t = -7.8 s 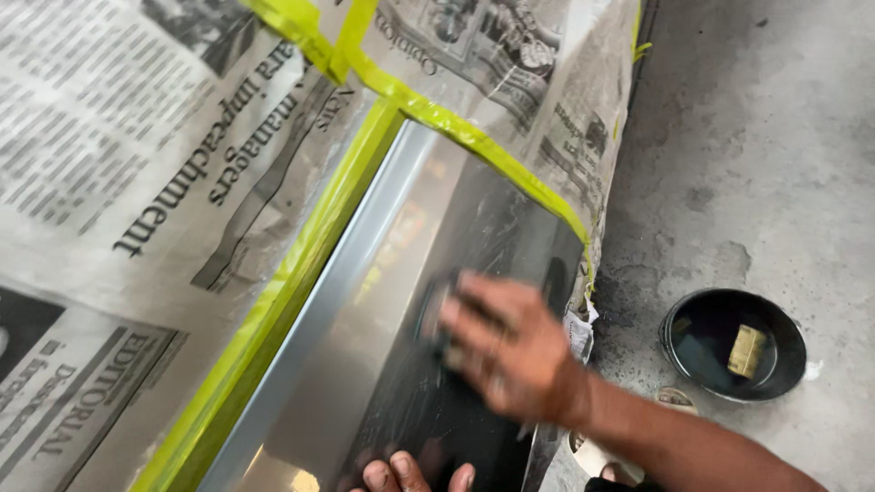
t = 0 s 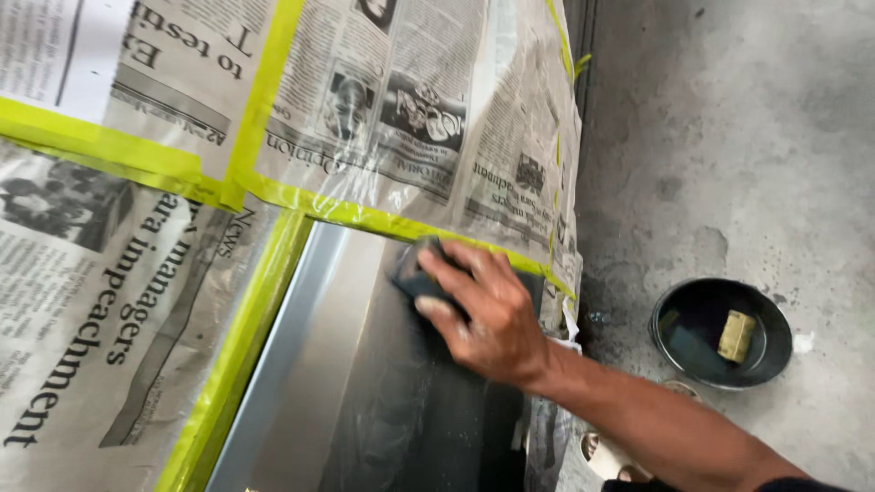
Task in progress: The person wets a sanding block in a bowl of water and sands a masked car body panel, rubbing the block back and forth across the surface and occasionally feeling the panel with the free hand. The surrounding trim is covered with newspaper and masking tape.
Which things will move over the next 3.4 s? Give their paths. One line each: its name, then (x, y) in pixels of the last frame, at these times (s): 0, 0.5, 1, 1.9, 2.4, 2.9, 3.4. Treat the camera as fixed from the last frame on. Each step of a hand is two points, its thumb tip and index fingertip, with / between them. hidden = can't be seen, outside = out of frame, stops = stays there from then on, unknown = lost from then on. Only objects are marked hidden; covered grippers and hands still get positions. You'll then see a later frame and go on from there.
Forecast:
dark gray sanding block: (421, 273) (436, 295) (429, 259) (581, 265) (492, 296) (421, 324) (400, 308)
right hand: (428, 318)/(430, 269) (425, 303)/(425, 254) (433, 279)/(431, 233) (573, 274)/(571, 226) (488, 315)/(481, 265) (423, 356)/(419, 307) (402, 342)/(401, 295)

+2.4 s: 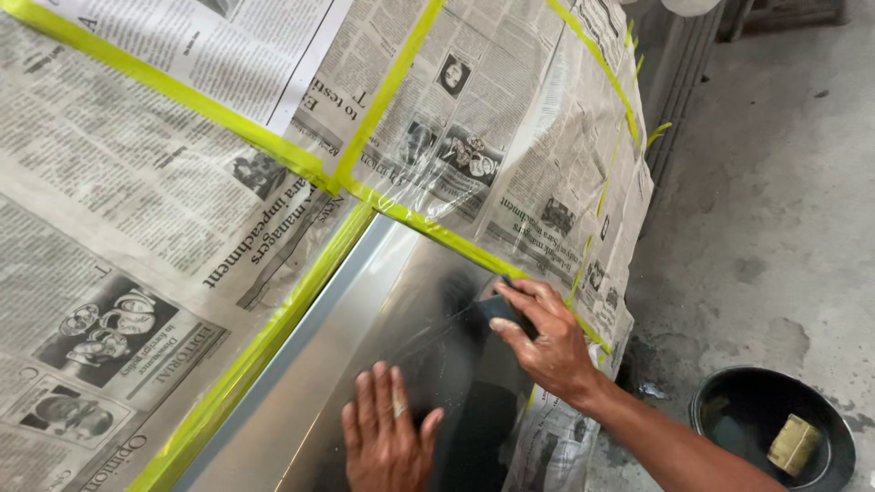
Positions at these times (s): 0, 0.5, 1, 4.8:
dark gray sanding block: (502, 307) (441, 315) (429, 298) (452, 284)
left hand: (442, 408)/(393, 367) (429, 449)/(367, 423) (429, 467)/(366, 435) unknown
right hand: (494, 321)/(498, 281) (438, 340)/(442, 301) (425, 325)/(431, 288) (445, 320)/(451, 280)

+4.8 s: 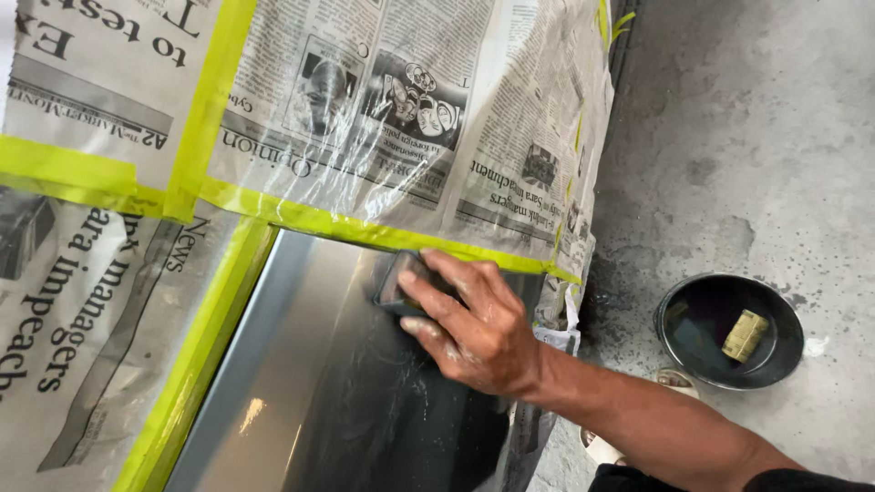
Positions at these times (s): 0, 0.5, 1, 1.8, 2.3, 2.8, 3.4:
dark gray sanding block: (406, 287) (407, 291) (452, 280) (626, 304) (500, 315) (392, 366) (365, 380)
right hand: (405, 333)/(404, 285) (410, 329)/(410, 283) (451, 307)/(460, 255) (622, 312)/(623, 269) (499, 338)/(492, 289) (399, 400)/(390, 357) (373, 405)/(368, 363)

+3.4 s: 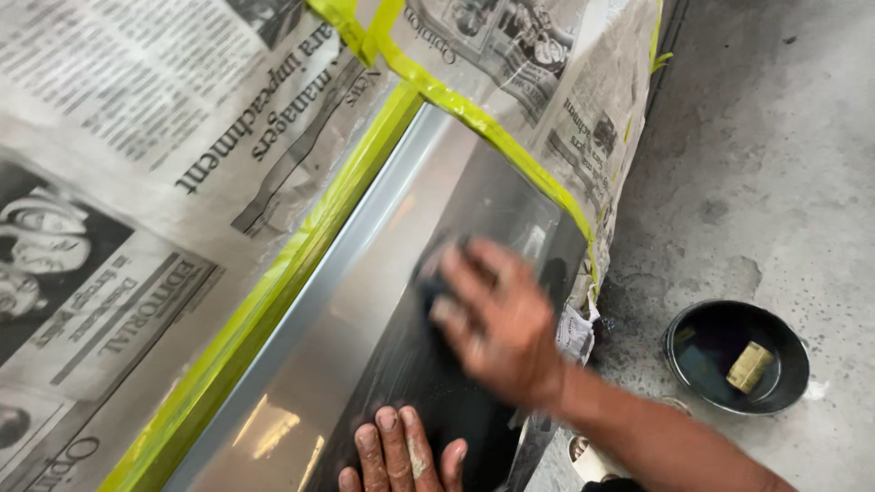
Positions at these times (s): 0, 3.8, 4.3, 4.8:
dark gray sanding block: (444, 277) (498, 215) (497, 212) (598, 202)
right hand: (444, 306)/(454, 257) (501, 251)/(503, 199) (505, 250)/(505, 201) (581, 223)/(592, 175)

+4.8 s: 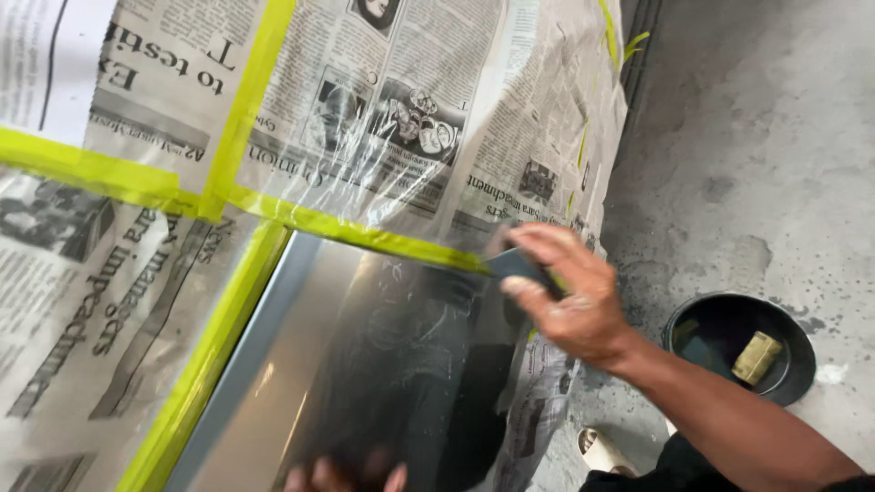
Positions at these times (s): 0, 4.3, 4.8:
dark gray sanding block: (520, 268) (403, 314) (412, 270)
right hand: (506, 290)/(511, 241) (402, 318)/(410, 273) (405, 309)/(416, 263)

